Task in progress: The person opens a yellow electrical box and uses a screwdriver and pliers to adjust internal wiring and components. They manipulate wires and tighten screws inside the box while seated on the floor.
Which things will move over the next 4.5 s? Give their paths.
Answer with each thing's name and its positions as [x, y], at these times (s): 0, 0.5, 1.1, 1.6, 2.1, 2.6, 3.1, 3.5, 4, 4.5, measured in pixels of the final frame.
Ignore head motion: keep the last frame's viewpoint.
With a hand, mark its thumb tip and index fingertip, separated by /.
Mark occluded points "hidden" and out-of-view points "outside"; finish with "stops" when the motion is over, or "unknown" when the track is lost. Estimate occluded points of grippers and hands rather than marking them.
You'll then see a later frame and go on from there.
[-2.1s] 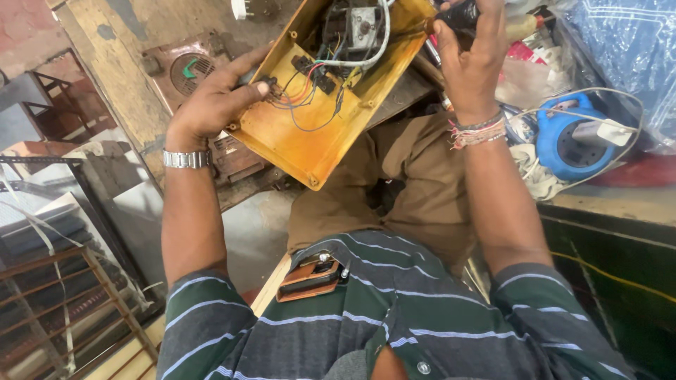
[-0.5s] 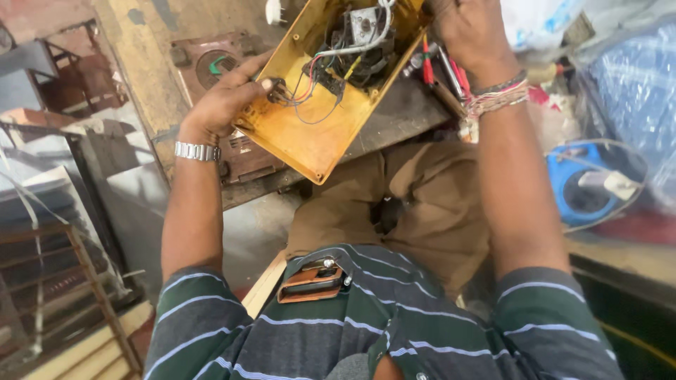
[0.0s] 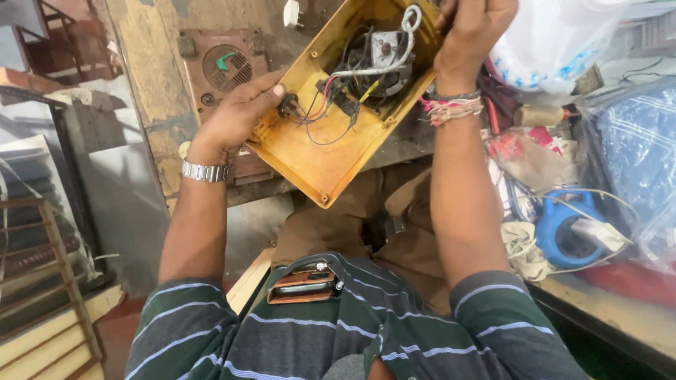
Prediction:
yellow electrical box with motor and wiring: [346, 90] [347, 84] [368, 121] [371, 115] [370, 121] [370, 122] [370, 112] [376, 125] [379, 133] [377, 137]
black-handled screwdriver: hidden hidden hidden hidden hidden hidden [433, 30] [451, 90] [448, 130] [443, 131]
left hand: [282, 92]/[298, 75] [279, 94]/[293, 78] [316, 162]/[312, 135] [318, 156]/[314, 125] [324, 158]/[317, 127] [324, 159]/[316, 126] [319, 159]/[315, 128] [327, 172]/[322, 139] [330, 179]/[324, 144] [332, 192]/[324, 157]
right hand: outside/[453, 6] outside/[442, 4] outside outside [408, 7]/outside [416, 39]/[421, 4] [469, 45]/[480, 31] [453, 102]/[464, 64] [447, 141]/[462, 113] [442, 143]/[453, 113]

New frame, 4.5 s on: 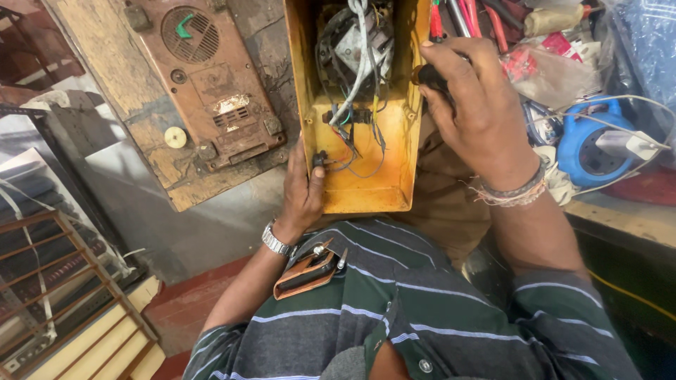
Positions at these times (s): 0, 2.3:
yellow electrical box with motor and wiring: [357, 95] [347, 63]
left hand: [320, 167]/[304, 131] [303, 121]/[292, 88]

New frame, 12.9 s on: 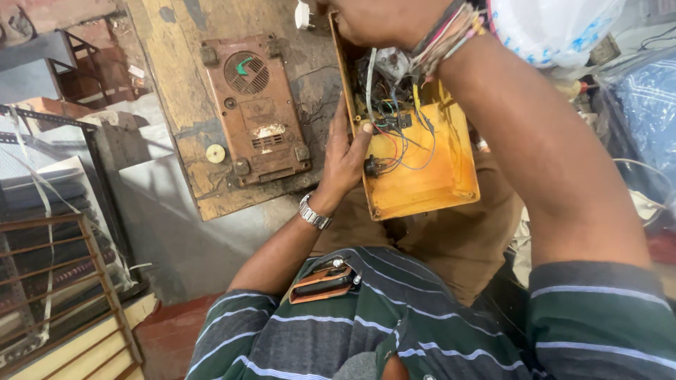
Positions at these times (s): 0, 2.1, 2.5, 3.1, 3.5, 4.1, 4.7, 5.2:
yellow electrical box with motor and wiring: [404, 106] [403, 104] [405, 110] [409, 121] stops
black-handled screwdriver: hidden hidden [434, 65] [422, 110] [395, 110] stops
left hand: [366, 126]/[341, 93] [375, 160]/[353, 113] [378, 165]/[357, 116] [378, 189]/[355, 130] [374, 193]/[354, 133] stops

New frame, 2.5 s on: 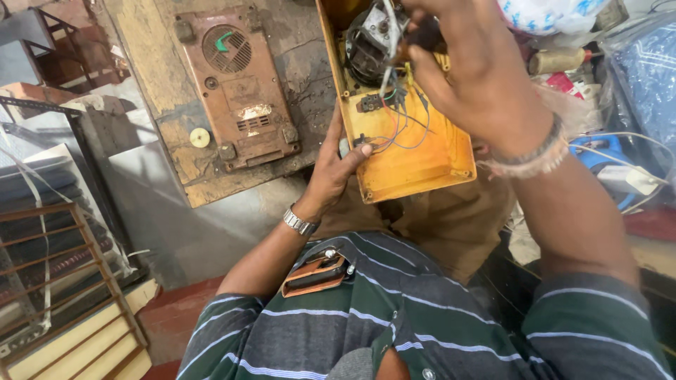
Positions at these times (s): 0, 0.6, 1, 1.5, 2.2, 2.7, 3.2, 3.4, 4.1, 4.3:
yellow electrical box with motor and wiring: [395, 89] [399, 101] [401, 103] [402, 103] [400, 104] [400, 105] [393, 96] [388, 91] stops
black-handled screwdriver: [420, 38] [410, 89] [381, 90] [379, 92] [380, 92] [379, 92] hidden hidden hidden [351, 88]
left hand: [368, 149]/[345, 97] [370, 173]/[343, 112] [366, 178]/[343, 115] [366, 177]/[344, 115] [366, 178]/[342, 116] [366, 178]/[342, 117] [362, 167]/[339, 113] [358, 157]/[340, 102] stops
right hand: [422, 49]/[427, 9] [415, 106]/[410, 86] [384, 103]/[364, 71] [385, 109]/[365, 76] [385, 105]/[369, 73] [384, 106]/[369, 76] [335, 105]/[330, 82] [335, 46]/[326, 27] [316, 30]/[315, 54] [297, 65]/[311, 83]

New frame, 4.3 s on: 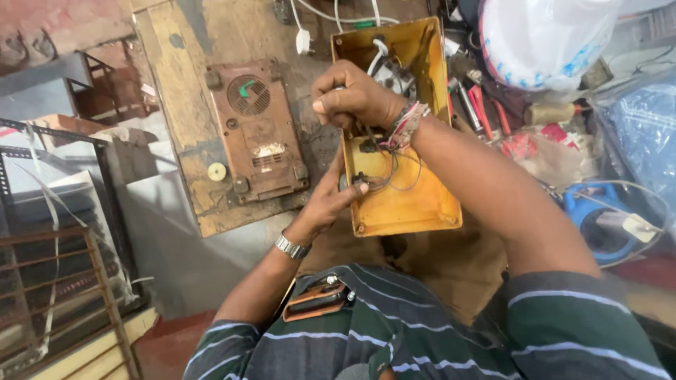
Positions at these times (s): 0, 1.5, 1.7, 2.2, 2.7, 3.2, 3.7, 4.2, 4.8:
right hand: [315, 103]/[326, 119] [341, 96]/[357, 70] [342, 109]/[334, 89] [344, 111]/[337, 84] [344, 98]/[368, 75] [348, 105]/[352, 91] [352, 112]/[350, 86] [341, 112]/[366, 92] [350, 114]/[343, 94]

